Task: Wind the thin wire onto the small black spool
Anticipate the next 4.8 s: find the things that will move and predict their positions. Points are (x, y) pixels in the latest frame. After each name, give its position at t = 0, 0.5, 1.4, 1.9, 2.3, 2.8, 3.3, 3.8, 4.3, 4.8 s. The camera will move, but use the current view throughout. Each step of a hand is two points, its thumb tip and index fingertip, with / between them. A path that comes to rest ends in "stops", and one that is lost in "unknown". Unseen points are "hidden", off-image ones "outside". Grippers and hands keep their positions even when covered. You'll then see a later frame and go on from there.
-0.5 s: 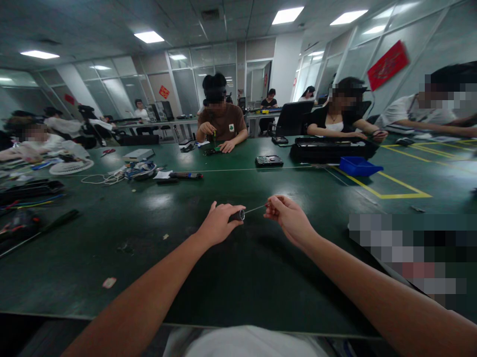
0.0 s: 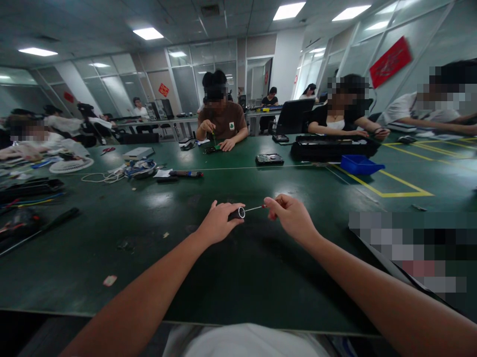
right hand: (264, 198)/(268, 209) (262, 205)/(260, 213) (262, 208)/(258, 208) (265, 204)/(258, 205) (262, 208)/(260, 202) (266, 205)/(260, 206) (267, 203)/(261, 207) (273, 196)/(270, 202) (268, 196)/(268, 202) (265, 205)/(263, 205)

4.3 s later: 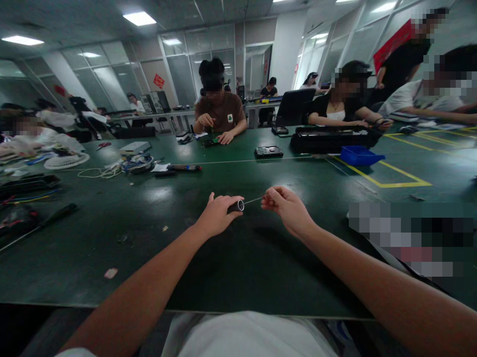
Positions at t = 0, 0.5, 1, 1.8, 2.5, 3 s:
right hand: (266, 188)/(266, 194) (263, 197)/(261, 197) (264, 197)/(260, 193) (274, 185)/(272, 191) (266, 192)/(264, 195) (270, 189)/(269, 193)

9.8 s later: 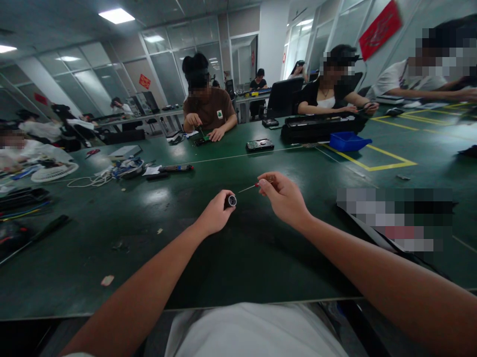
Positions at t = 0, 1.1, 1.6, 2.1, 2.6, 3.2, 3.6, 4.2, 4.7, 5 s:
thin red-handled screwdriver: (255, 185) (253, 190) (252, 190) (250, 193) (251, 194) (251, 194) (252, 196) (253, 193) (256, 187) (254, 189)
right hand: (260, 181)/(258, 181) (257, 184)/(256, 187) (256, 186)/(255, 188) (251, 189)/(257, 194) (255, 189)/(250, 193) (253, 192)/(249, 188) (256, 187)/(250, 188) (256, 188)/(256, 183) (263, 176)/(262, 182) (260, 179)/(258, 183)

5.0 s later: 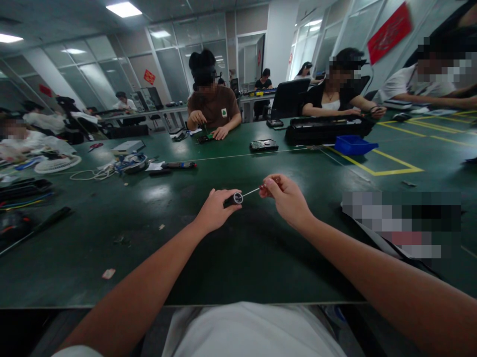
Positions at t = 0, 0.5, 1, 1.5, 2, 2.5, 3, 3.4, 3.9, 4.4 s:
small black cylindrical spool with silver rim: (234, 199) (234, 199) (233, 199) (233, 200) (233, 199) (235, 201) (234, 201) (235, 203) (227, 192) (231, 206)
small round metal insert: (238, 198) (238, 197) (236, 197) (236, 199) (237, 198) (239, 200) (238, 201) (240, 204) (239, 212) (239, 212)
left hand: (239, 206)/(242, 193) (239, 205)/(241, 192) (237, 206)/(240, 192) (237, 206)/(240, 194) (237, 206)/(240, 193) (238, 207)/(242, 193) (238, 208)/(241, 196) (238, 210)/(241, 198) (233, 197)/(232, 185) (239, 209)/(239, 205)
right hand: (266, 178)/(263, 183) (263, 179)/(263, 187) (257, 188)/(262, 194) (260, 189)/(253, 187) (262, 188)/(258, 180) (269, 176)/(269, 182) (265, 179)/(263, 184) (261, 185)/(261, 188) stops

